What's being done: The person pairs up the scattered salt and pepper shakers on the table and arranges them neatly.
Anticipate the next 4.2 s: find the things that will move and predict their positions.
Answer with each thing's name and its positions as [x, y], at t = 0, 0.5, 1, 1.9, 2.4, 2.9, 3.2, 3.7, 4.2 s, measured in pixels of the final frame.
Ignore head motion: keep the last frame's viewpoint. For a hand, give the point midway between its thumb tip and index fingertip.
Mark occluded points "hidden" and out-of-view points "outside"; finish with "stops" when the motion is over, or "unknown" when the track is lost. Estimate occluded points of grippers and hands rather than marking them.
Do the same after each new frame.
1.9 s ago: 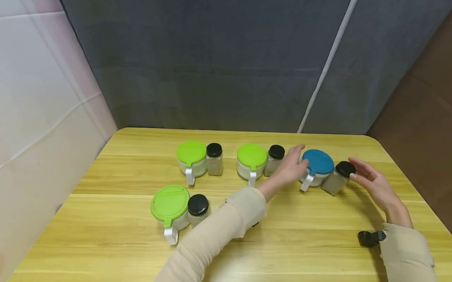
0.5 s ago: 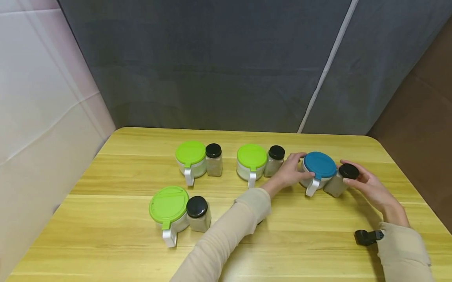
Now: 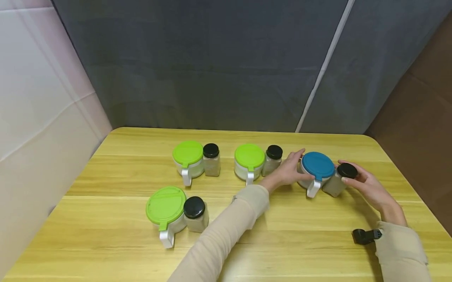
blue-lidded seasoning pot with white handle: [316, 171] [316, 172] [316, 174] [317, 178] [320, 187] [323, 200] [324, 208] [321, 215] [310, 222]
glass shaker with black cap: [339, 179] [340, 180] [341, 180] [343, 179] [347, 180] [348, 182] [349, 185] [347, 191] [343, 192]
left hand: [299, 162] [301, 167] [303, 168] [305, 173] [307, 180] [310, 194] [310, 200] [308, 207] [297, 214]
right hand: [329, 170] [329, 170] [329, 171] [331, 170] [336, 170] [336, 174] [336, 176] [335, 182] [331, 183]

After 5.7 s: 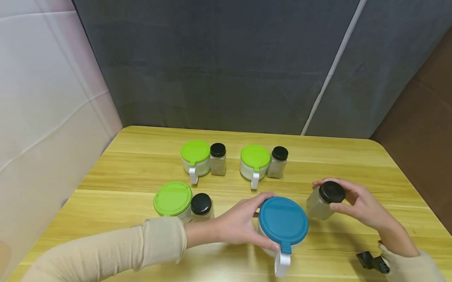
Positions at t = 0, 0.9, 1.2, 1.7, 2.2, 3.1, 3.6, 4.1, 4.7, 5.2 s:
blue-lidded seasoning pot with white handle: [282, 226] [262, 225] [261, 224] [261, 217] [260, 213] [258, 209] stops
glass shaker with black cap: [325, 201] [308, 208] [305, 210] [299, 210] [294, 208] [288, 205] stops
left hand: [269, 218] [250, 218] [250, 217] [250, 211] [248, 207] [246, 202] [245, 199] stops
right hand: [312, 193] [296, 200] [292, 201] [287, 201] [283, 201] [276, 199] [273, 198] stops

